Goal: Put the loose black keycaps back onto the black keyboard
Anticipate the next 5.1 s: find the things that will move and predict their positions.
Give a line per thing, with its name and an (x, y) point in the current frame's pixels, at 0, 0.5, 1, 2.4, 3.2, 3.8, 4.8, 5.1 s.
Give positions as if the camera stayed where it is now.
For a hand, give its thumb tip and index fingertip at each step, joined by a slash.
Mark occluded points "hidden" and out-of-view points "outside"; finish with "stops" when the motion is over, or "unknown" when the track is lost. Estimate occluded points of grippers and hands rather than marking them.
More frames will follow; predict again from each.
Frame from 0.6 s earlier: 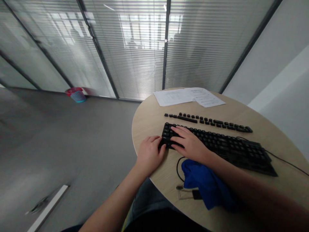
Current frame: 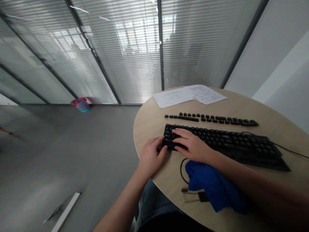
left hand: (165, 147)/(167, 139) (165, 145)/(167, 138) (165, 144)/(167, 138) (165, 142)/(167, 141) (166, 141)/(167, 140) (167, 141)/(167, 141) (166, 140)/(166, 141) (168, 141)/(169, 140)
right hand: (177, 147)/(173, 143) (176, 144)/(172, 141) (175, 145)/(171, 143) (181, 138)/(173, 134) (179, 138)/(173, 137) (175, 142)/(174, 144) stops

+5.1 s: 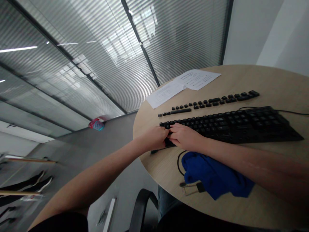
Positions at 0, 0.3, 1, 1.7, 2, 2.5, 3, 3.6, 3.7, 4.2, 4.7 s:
wide black keycap: (167, 135) (166, 135) (163, 137) (162, 138) (162, 138) (164, 138) (147, 134) (149, 137) (151, 137) (162, 136) (163, 137)
left hand: (164, 140)/(165, 138) (162, 140)/(163, 140) (161, 140)/(164, 139) (161, 141)/(166, 138) (161, 140)/(166, 138) (164, 139)/(167, 137) (149, 136)/(148, 133) (145, 134)/(148, 134) (149, 136)/(149, 135) (160, 140)/(161, 137) (163, 142)/(165, 138)

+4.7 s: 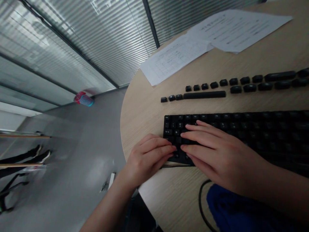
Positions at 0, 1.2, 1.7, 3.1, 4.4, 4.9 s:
wide black keycap: (172, 146) (169, 149) (166, 147) stops
small black keycap: (189, 88) (189, 88) (189, 88) (185, 89) (199, 156) (199, 158)
left hand: (171, 155)/(178, 151) (162, 151)/(165, 150) (166, 155)/(169, 149) (167, 159)/(169, 150) (161, 159)/(162, 159) (161, 158)/(162, 160)
right hand: (191, 154)/(179, 154) (190, 154)/(177, 151) (193, 149)/(179, 142) (189, 87)/(188, 89) (203, 153)/(201, 157) (203, 154)/(202, 158)

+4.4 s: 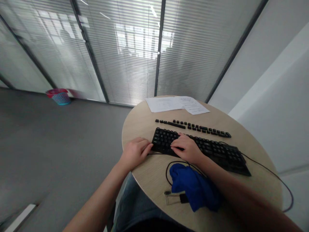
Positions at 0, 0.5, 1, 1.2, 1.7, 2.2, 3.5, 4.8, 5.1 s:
small black keycap: (174, 121) (174, 121) (174, 121) (174, 121) (174, 121) (174, 121) (177, 145) (177, 140) hidden
left hand: (152, 145)/(150, 149) (152, 144)/(150, 150) (152, 145)/(149, 151) (153, 144)/(150, 151) (169, 157)/(172, 146) (170, 161)/(172, 146) (164, 153)/(165, 140) (164, 153)/(164, 136) (164, 153)/(165, 137)
right hand: (173, 147)/(172, 150) (173, 147)/(172, 150) (173, 146)/(172, 148) (174, 147)/(173, 149) (187, 128)/(183, 128) (176, 117)/(175, 117) (176, 145)/(176, 146) (180, 141)/(178, 140) (192, 127)/(189, 124)

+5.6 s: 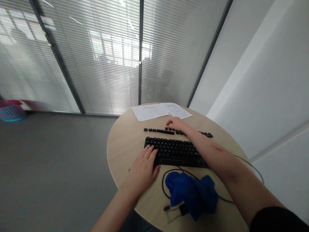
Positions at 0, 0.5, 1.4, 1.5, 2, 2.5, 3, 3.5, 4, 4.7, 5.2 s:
small black keycap: (167, 128) (167, 126) (172, 156) (172, 156) (173, 156) (173, 156) hidden hidden hidden hidden hidden
small black keycap: (170, 129) (170, 129) (170, 129) (170, 129) (170, 129) (170, 129) (170, 129) (170, 129) (170, 129) (175, 132) (178, 155)
right hand: (168, 127)/(167, 127) (168, 128)/(167, 127) (172, 158)/(171, 157) (172, 158)/(171, 157) (172, 157)/(172, 158) (173, 157)/(172, 158) (173, 157)/(174, 158) (187, 140)/(181, 141) (174, 128)/(172, 127) (176, 135)/(174, 133) (178, 156)/(177, 156)

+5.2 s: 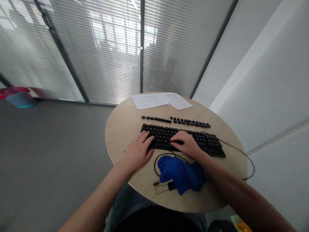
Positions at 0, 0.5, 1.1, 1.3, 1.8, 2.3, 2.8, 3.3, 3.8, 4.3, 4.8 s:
small black keycap: (171, 118) (171, 118) (171, 118) (171, 118) (171, 118) (171, 118) (171, 117) (173, 109) (179, 136) (173, 141) (174, 141)
right hand: (171, 142)/(171, 142) (170, 143)/(170, 143) (170, 143)/(169, 144) (170, 144)/(169, 144) (170, 143)/(172, 146) (186, 125)/(182, 125) (173, 118)/(171, 117) (173, 112)/(172, 110) (179, 139)/(179, 138) (173, 144)/(173, 143) (174, 144)/(174, 145)

